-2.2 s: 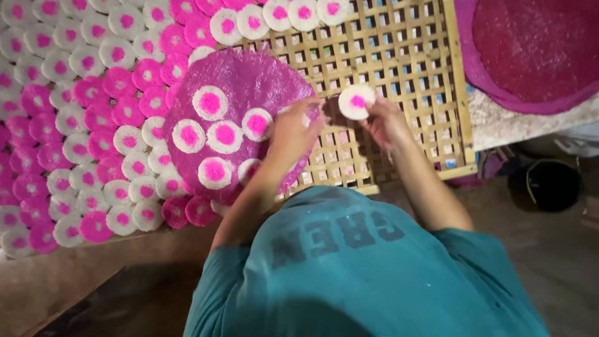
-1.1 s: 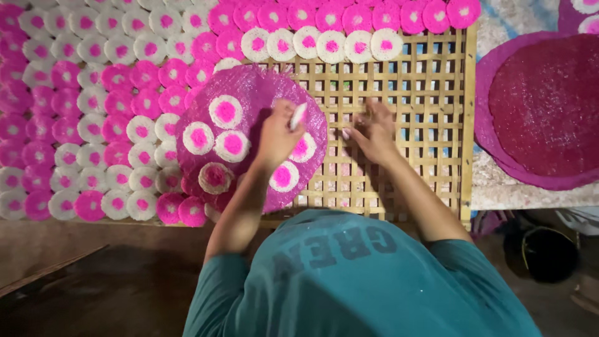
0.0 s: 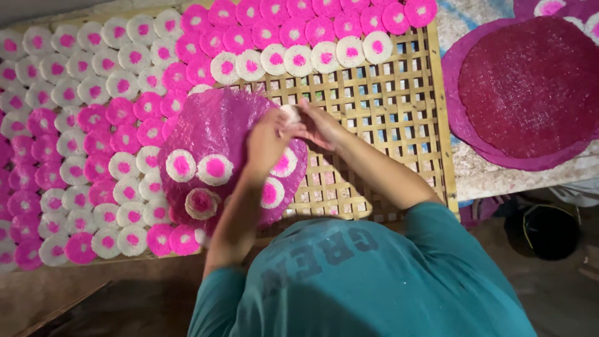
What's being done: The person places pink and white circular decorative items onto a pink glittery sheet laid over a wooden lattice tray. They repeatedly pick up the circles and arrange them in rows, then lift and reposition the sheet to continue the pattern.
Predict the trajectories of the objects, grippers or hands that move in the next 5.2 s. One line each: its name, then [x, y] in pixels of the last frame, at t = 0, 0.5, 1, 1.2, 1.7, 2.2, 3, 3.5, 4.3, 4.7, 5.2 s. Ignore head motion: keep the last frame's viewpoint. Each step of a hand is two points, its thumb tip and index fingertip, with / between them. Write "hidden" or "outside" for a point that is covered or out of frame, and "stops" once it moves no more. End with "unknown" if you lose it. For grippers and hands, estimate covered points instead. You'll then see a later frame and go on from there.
pink glittery round sheet: [232, 159] [232, 159] [232, 159] [232, 159] [232, 159] [246, 128] [116, 139] [53, 154] stops
white disc with pink center: [289, 116] [397, 42] [392, 105] stops
white disc with pink center: [283, 162] [283, 165] [302, 151] [340, 122] [431, 13] [439, 95] stops
white disc with pink center: [181, 166] [181, 166] [181, 166] [181, 166] [181, 166] [181, 166] [284, 96] [263, 85] [242, 86] stops
white disc with pink center: [215, 169] [215, 169] [215, 169] [215, 169] [215, 169] [215, 169] [155, 135] [130, 141] [243, 117] [230, 120] [237, 108]
white disc with pink center: [201, 203] [201, 203] [201, 203] [201, 203] [201, 203] [201, 203] [108, 183] [22, 199] stops
white disc with pink center: [240, 200] [240, 200] [240, 200] [240, 200] [240, 200] [240, 200] [196, 169] [175, 170] [175, 170] [175, 170] [180, 160]
white disc with pink center: [270, 193] [270, 193] [270, 193] [270, 193] [270, 193] [270, 193] [211, 162] [214, 154] [205, 153] [204, 154] [245, 139]
left hand: [295, 129]/[285, 119] [278, 159]/[269, 146] [305, 153]/[295, 149] [309, 145]/[299, 136] [207, 161]/[183, 156] [196, 127]/[186, 123] [116, 137]/[106, 130] [151, 134]/[134, 120] [200, 161]/[191, 138] [209, 159]/[206, 152] [182, 162]/[172, 143]
right hand: [300, 105]/[286, 110] [396, 41]/[405, 22] [309, 143]/[302, 149] [341, 115]/[334, 110] [432, 17]/outside [390, 62]/[396, 45] [299, 90]/[307, 81] [279, 83]/[283, 68] [266, 111]/[266, 96] [256, 122]/[263, 105] [261, 135]/[259, 118]

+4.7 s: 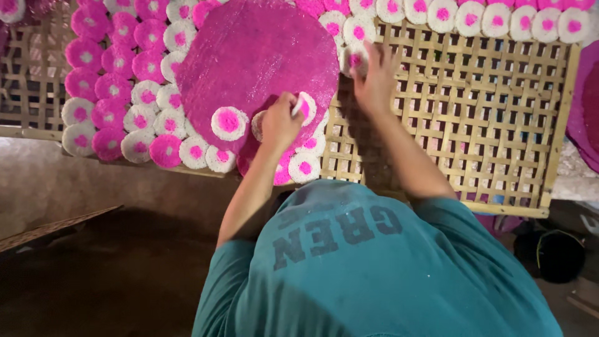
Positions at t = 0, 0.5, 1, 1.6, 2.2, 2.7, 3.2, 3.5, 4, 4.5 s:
pink glittery round sheet: [258, 75] [258, 75] [258, 75] [258, 75] [258, 75] [258, 75] [414, 67] [594, 67] outside hidden
white disc with pink center: [354, 61] [363, 46] [363, 46] [363, 46] [363, 46] [363, 46] [363, 46] [363, 46] [363, 46] hidden
white disc with pink center: [228, 123] [228, 123] [228, 123] [227, 108] [328, 129] [353, 126] [373, 136] [384, 142] stops
white disc with pink center: [264, 125] [277, 116] [297, 118] [341, 98] [354, 99] stops
white disc with pink center: [302, 108] [349, 89] [356, 73] stops
left hand: [302, 114]/[299, 108] [274, 120]/[265, 99] [300, 127]/[296, 117] [231, 114]/[218, 100] [291, 134]/[281, 115] [309, 123]/[308, 115] [368, 152]/[354, 130] [370, 148]/[367, 133] [360, 164]/[354, 152] [276, 217]/[270, 209]
right hand: [352, 73]/[364, 53] [353, 88]/[353, 70] [336, 106]/[333, 106] [346, 96]/[349, 79] [347, 137]/[344, 125] [360, 117]/[365, 101] [470, 53]/[476, 46] outside outside [366, 104]/[383, 78]

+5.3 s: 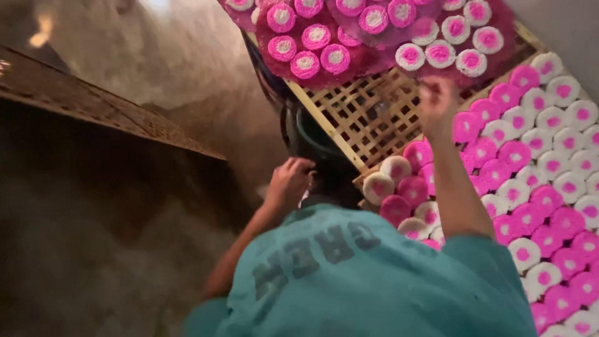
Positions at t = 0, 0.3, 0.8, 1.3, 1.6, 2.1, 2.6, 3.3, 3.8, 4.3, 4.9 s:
translucent pink round sheet: [384, 14] [410, 2] outside [346, 21] [345, 38] [364, 51] [359, 41] [406, 105] outside [484, 182] [484, 182]
dark red round sheet: [304, 39] [304, 39] [304, 39] [304, 39] [340, 42] [359, 55] [357, 43] [387, 105] [515, 214] [499, 209] hidden
pink disc with white center: hidden hidden hidden [335, 26] [332, 34] [333, 36] [326, 5] [369, 52] [536, 163] [425, 118] [425, 118]
pink disc with white center: hidden hidden hidden [366, 34] [366, 47] [374, 50] [374, 30] [414, 92] [553, 213] [536, 212] [536, 212]
pink disc with white center: hidden hidden hidden [379, 25] [385, 39] [407, 58] [405, 53] [463, 118] outside [590, 276] outside
pink disc with white center: hidden hidden hidden [356, 33] [365, 53] [390, 76] [390, 76] [449, 143] [590, 289] [572, 289] [544, 272]
pink disc with white center: hidden hidden hidden hidden [340, 95] [347, 110] [334, 90] [355, 150] [500, 248] [455, 216] [390, 172]
pink disc with white center: hidden hidden hidden [300, 2] [312, 9] [344, 53] [344, 67] [395, 122] outside [592, 284] [592, 284]
pink disc with white center: hidden hidden hidden [305, 1] [312, 5] [334, 36] [332, 32] [379, 80] outside [499, 162] [499, 162]
pink disc with white center: hidden hidden hidden outside outside [372, 37] [373, 49] [436, 111] outside [589, 268] [589, 268]
left hand: [308, 175]/[311, 165] [304, 127]/[307, 115] [297, 47]/[298, 38] [304, 31]/[306, 22] [301, 36]/[302, 16] [310, 41]/[311, 35] [310, 7]/outside [350, 46]/[356, 39] [502, 145]/[512, 137] [489, 244]/[510, 233] [460, 220]/[463, 213]
right hand: [426, 91]/[427, 84] [365, 33]/[369, 23] [386, 19]/[386, 21] [326, 73]/[330, 66] [396, 98]/[408, 101] [403, 92]/[410, 100] [390, 84]/[401, 86] [435, 155]/[447, 144] [550, 284]/[561, 280] [522, 250]/[527, 242] [562, 311]/[556, 305]

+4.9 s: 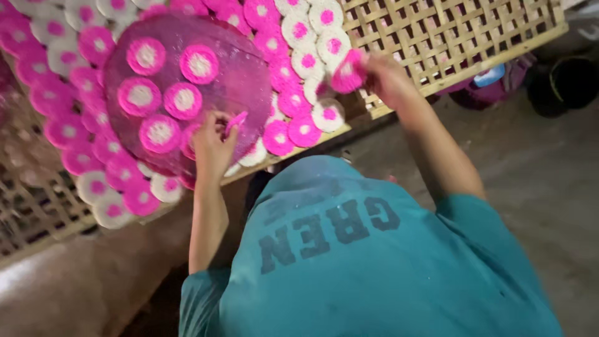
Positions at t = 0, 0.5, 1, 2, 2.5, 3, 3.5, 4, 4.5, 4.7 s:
pink disc with white center: [146, 56] [146, 56] [146, 56] [146, 56] [111, 137] [296, 70] [294, 64] [299, 46] stops
pink disc with white center: [198, 64] [198, 64] [190, 98] [278, 63] [282, 41] [289, 16] stops
pink disc with white center: [348, 71] [311, 118] [302, 139] stops
pink disc with white center: [236, 122] [239, 155] [333, 35] outside stops
pink disc with white center: [193, 140] [193, 140] [193, 140] [193, 140] [193, 140] [193, 140] [193, 140] [193, 140] [137, 184] [173, 160]
pink disc with white center: [183, 100] [183, 100] [183, 100] [183, 100] [183, 100] [183, 100] [140, 154] [278, 104] [295, 82] [314, 74]
left hand: [236, 126]/[229, 121] [243, 154]/[232, 151] [206, 94]/[182, 85] [216, 92]/[198, 76] [106, 136]/[95, 137] [173, 116]/[151, 106] [125, 167]/[111, 155] [195, 153]/[172, 141] [134, 187]/[121, 189] [176, 168]/[162, 168]
right hand: [365, 60]/[359, 61] [308, 115]/[307, 104] [341, 33]/[335, 19] [276, 61]/[273, 57] [276, 41]/[271, 21] [294, 69]/[287, 56] [281, 65]/[278, 47] [263, 107]/[254, 100] [272, 95]/[265, 74] [268, 110]/[265, 94]

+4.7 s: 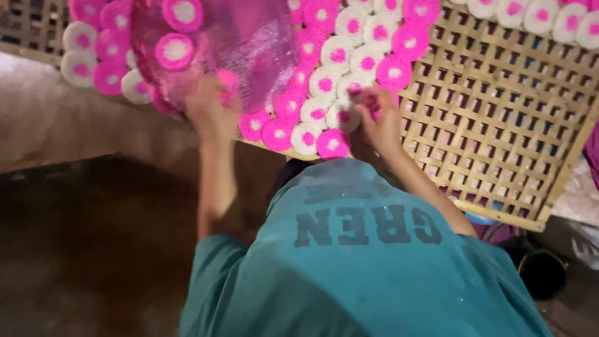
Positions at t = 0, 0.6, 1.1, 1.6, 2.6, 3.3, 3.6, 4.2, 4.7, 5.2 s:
translucent pink round sheet: [215, 42] [215, 42] [163, 55] [99, 70] [360, 113] [410, 95] [479, 106] [561, 111] outside outside
pink disc with white center: [226, 86] [361, 122] [373, 122] stops
pink disc with white center: [174, 51] [174, 51] [163, 47] [260, 36] hidden [344, 151] stops
pink disc with white center: [183, 11] [183, 11] [142, 13] [130, 25] hidden [466, 9] [491, 13] [417, 12] stops
pink disc with white center: hidden hidden hidden hidden [242, 26] [242, 26] [242, 26] [242, 26] [242, 26] [212, 38]
pink disc with white center: hidden hidden hidden hidden [258, 51] hidden hidden [237, 61] [260, 61] [391, 65]
left hand: [230, 96]/[220, 88] [157, 69]/[128, 61] [154, 47]/[161, 45] [150, 81]/[153, 73] [293, 67]/[288, 57] [255, 126]/[253, 109] [297, 107]/[297, 105] [262, 55]/[255, 43] [262, 65]/[256, 59] [223, 42]/[205, 16]
right hand: [355, 105]/[362, 90] [362, 119]/[366, 102] [292, 96]/[292, 71] [274, 31]/[272, 29] [332, 99]/[338, 68] [460, 8]/outside [468, 15]/outside unknown

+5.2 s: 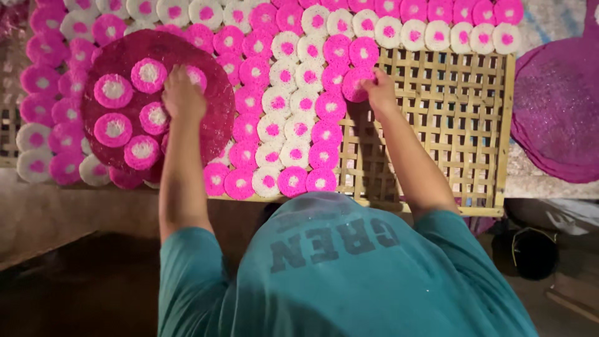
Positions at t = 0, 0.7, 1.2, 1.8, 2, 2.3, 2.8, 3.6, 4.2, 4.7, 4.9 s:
dark red round sheet: [158, 105] [158, 105] [158, 105] [158, 105] [158, 105] [158, 105] [158, 105] [158, 105] [158, 105] [106, 82] [191, 62]
pink disc with white center: [113, 91] [113, 91] [113, 91] [113, 91] [113, 91] [113, 91] [113, 91] [113, 91] [113, 91] outside [106, 72]
pink disc with white center: [149, 75] [149, 75] [142, 62] [358, 113] [372, 116] [368, 109] [317, 111] stops
pink disc with white center: [192, 80] [329, 104] [360, 100] [371, 87] stops
pink disc with white center: [358, 84] [364, 61] stops
pink disc with white center: [209, 131] [209, 131] [209, 131] [193, 121] [190, 119] [196, 113] [322, 131] [328, 137] stops
pink disc with white center: [141, 152] [141, 152] [141, 152] [141, 152] [141, 152] [141, 152] [141, 152] [141, 152] [141, 152] [99, 128] hidden
pink disc with white center: [113, 129] [113, 129] [113, 129] [113, 129] [113, 129] [113, 129] [113, 129] [113, 129] [113, 129] [65, 104] [157, 101]
pink disc with white center: [155, 117] [155, 117] [155, 117] [155, 117] [155, 117] [155, 117] [155, 117] [189, 103] [322, 167] [325, 162] [325, 162]
left hand: [203, 82]/[184, 61] [253, 96]/[242, 81] [141, 64]/[124, 58] [210, 119]/[191, 104] [191, 121]/[171, 106] [190, 117]/[184, 109] [234, 118]/[228, 104] [200, 116]/[199, 106] [194, 117]/[160, 86] [162, 93]/[158, 76] [224, 105]/[233, 85]
right hand: [364, 82]/[367, 71] [343, 101]/[338, 88] [360, 98]/[372, 76] [364, 116]/[365, 103] [376, 119]/[379, 104] [370, 113]/[381, 99] [335, 123]/[334, 114] [312, 139]/[308, 130] [329, 170]/[334, 149] [347, 149]/[355, 133] [385, 123]/[392, 110]

